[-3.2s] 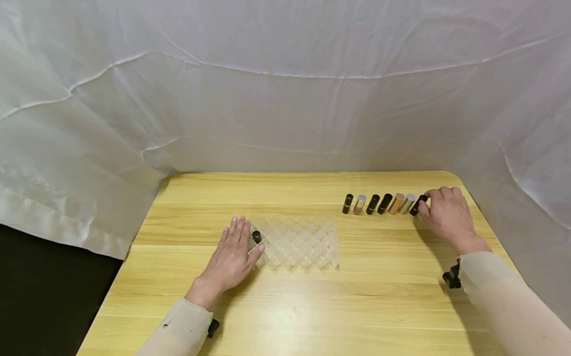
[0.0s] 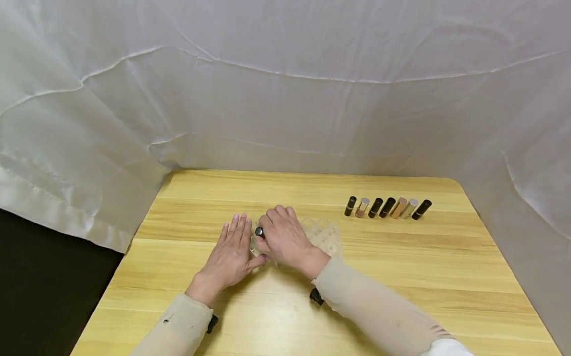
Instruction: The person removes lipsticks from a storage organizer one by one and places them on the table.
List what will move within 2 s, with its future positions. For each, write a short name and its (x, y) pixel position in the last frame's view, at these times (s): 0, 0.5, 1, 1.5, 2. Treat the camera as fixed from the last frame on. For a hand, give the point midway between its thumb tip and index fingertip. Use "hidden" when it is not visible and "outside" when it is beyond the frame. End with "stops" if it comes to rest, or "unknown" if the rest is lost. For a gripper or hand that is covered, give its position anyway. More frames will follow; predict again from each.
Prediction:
black lipstick with glossy round cap: (260, 232) (259, 232) (259, 231) (258, 229) (274, 218)
right hand: (265, 234) (264, 233) (264, 232) (264, 230) (275, 220)

